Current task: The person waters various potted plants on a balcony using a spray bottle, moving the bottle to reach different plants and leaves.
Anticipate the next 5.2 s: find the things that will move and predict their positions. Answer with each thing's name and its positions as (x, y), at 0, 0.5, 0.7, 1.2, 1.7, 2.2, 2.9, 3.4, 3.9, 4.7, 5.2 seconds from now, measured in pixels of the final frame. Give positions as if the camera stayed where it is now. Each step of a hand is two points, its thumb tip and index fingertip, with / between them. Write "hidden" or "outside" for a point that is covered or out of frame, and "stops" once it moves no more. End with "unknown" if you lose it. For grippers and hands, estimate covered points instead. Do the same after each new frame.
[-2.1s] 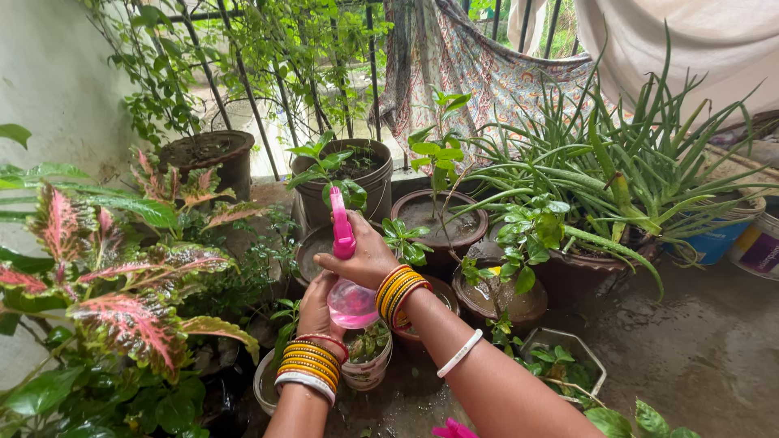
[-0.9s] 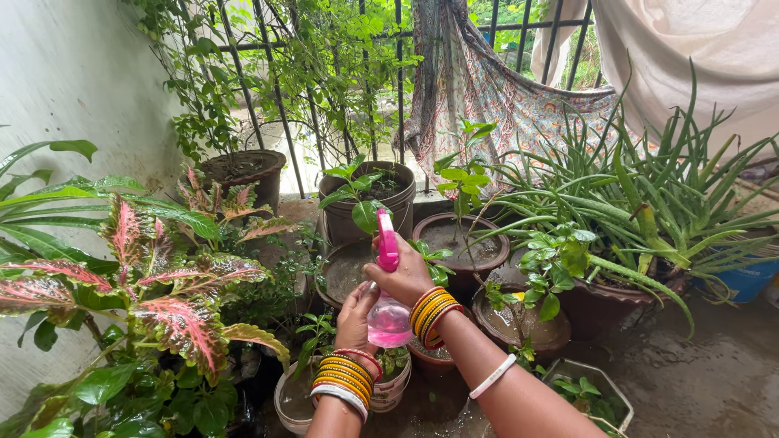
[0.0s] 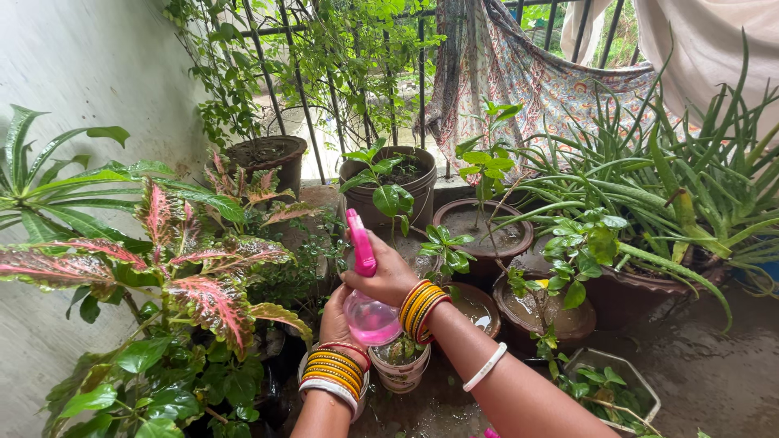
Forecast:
pink spray bottle: (370, 301) (360, 321) (361, 327) (354, 335) (359, 328) (377, 303) (407, 270) (426, 287) (413, 290) (388, 280) (382, 282)
left hand: (347, 277)/(363, 276) (336, 297)/(352, 291) (348, 304)/(371, 302) (343, 314)/(362, 317) (352, 310)/(369, 305) (365, 285)/(367, 280) (430, 293)/(406, 254) (443, 306)/(412, 272) (433, 308)/(399, 275) (418, 299)/(375, 260) (412, 298)/(371, 260)
right hand: (347, 277)/(351, 236) (335, 297)/(340, 273) (333, 299)/(336, 282) (327, 310)/(334, 304) (330, 300)/(336, 289) (356, 273)/(357, 243) (389, 245)/(402, 199) (420, 257)/(438, 244) (406, 259)/(422, 248) (376, 251)/(387, 226) (368, 255)/(379, 219)

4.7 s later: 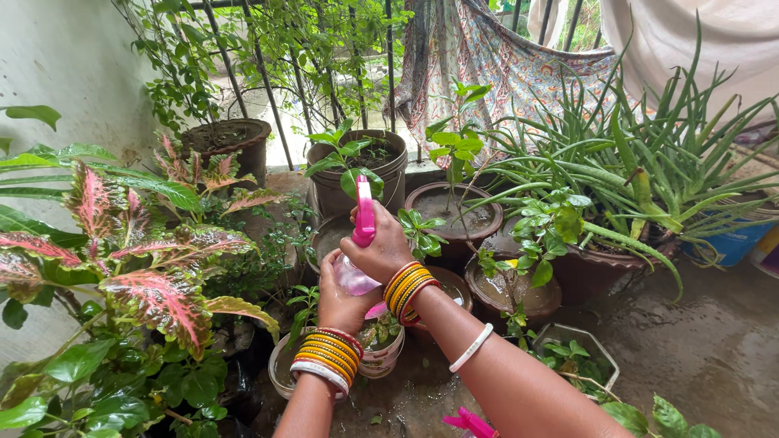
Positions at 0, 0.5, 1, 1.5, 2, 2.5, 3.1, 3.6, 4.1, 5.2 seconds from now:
pink spray bottle: (359, 269) (353, 271) (337, 263) (242, 217) (143, 231) (40, 279) outside (52, 279) (158, 245) (278, 282)
left hand: (390, 287)/(346, 248) (384, 286)/(341, 249) (373, 282)/(323, 247) (291, 228)/(224, 201) (190, 241)/(117, 215) (87, 285)/(14, 259) outside outside (96, 251)/(116, 235) (289, 261)/(300, 273)
right hand: (346, 240)/(356, 213) (338, 243)/(348, 206) (321, 237)/(330, 207) (197, 186)/(203, 136) (70, 200)/(102, 155) outside outside outside/(35, 204) (104, 185)/(135, 184) (220, 293)/(228, 262)

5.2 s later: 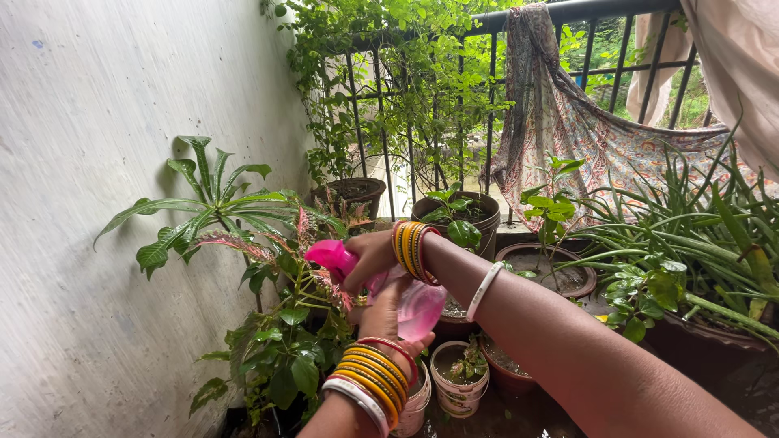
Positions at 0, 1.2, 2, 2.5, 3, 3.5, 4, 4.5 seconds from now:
pink spray bottle: (392, 290) (393, 267) (403, 304) (410, 315) (413, 322) (417, 330) (407, 342) (420, 338)
left hand: (405, 272)/(406, 287) (404, 269)/(384, 257) (414, 311)/(393, 291) (423, 321)/(400, 295) (432, 330)/(410, 303) (432, 332)/(413, 314) (408, 330)/(401, 325) (422, 329)/(412, 311)
right hand: (355, 290)/(357, 273) (369, 247)/(376, 227) (386, 282)/(388, 256) (393, 293)/(396, 258) (394, 305)/(400, 270) (394, 306)/(401, 281) (386, 314)/(395, 293) (401, 309)/(405, 285)

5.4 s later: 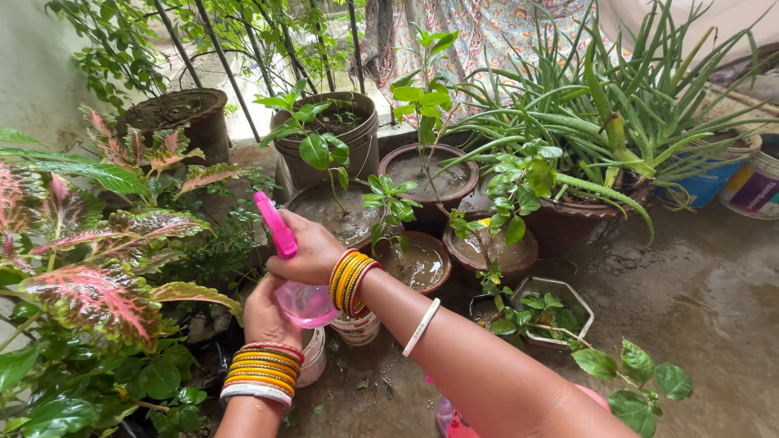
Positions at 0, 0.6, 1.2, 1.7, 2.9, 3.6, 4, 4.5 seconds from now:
pink spray bottle: (301, 286) (287, 303) (283, 302) (310, 275) (335, 257) (307, 280) (286, 287) (293, 289)
left hand: (278, 270)/(287, 262) (232, 277)/(273, 274) (227, 273)/(274, 269) (263, 253)/(300, 248) (288, 243)/(311, 232) (265, 255)/(286, 244) (242, 263)/(265, 253) (248, 263)/(276, 256)
right hand: (272, 263)/(269, 212) (253, 275)/(259, 245) (253, 273)/(261, 248) (284, 243)/(289, 217) (311, 221)/(319, 193) (276, 249)/(278, 219) (253, 257)/(260, 223) (262, 259)/(272, 231)

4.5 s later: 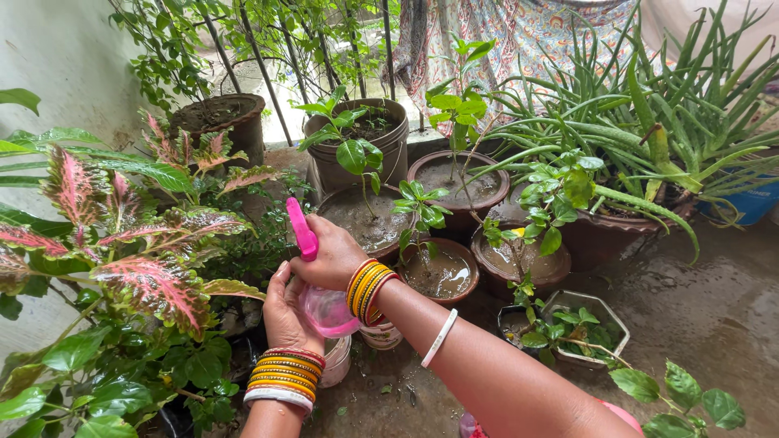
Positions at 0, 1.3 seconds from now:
pink spray bottle: (323, 293) (377, 259)
left hand: (281, 266)/(308, 260) (347, 247)/(357, 237)
right hand: (295, 262)/(305, 235) (352, 221)/(356, 189)

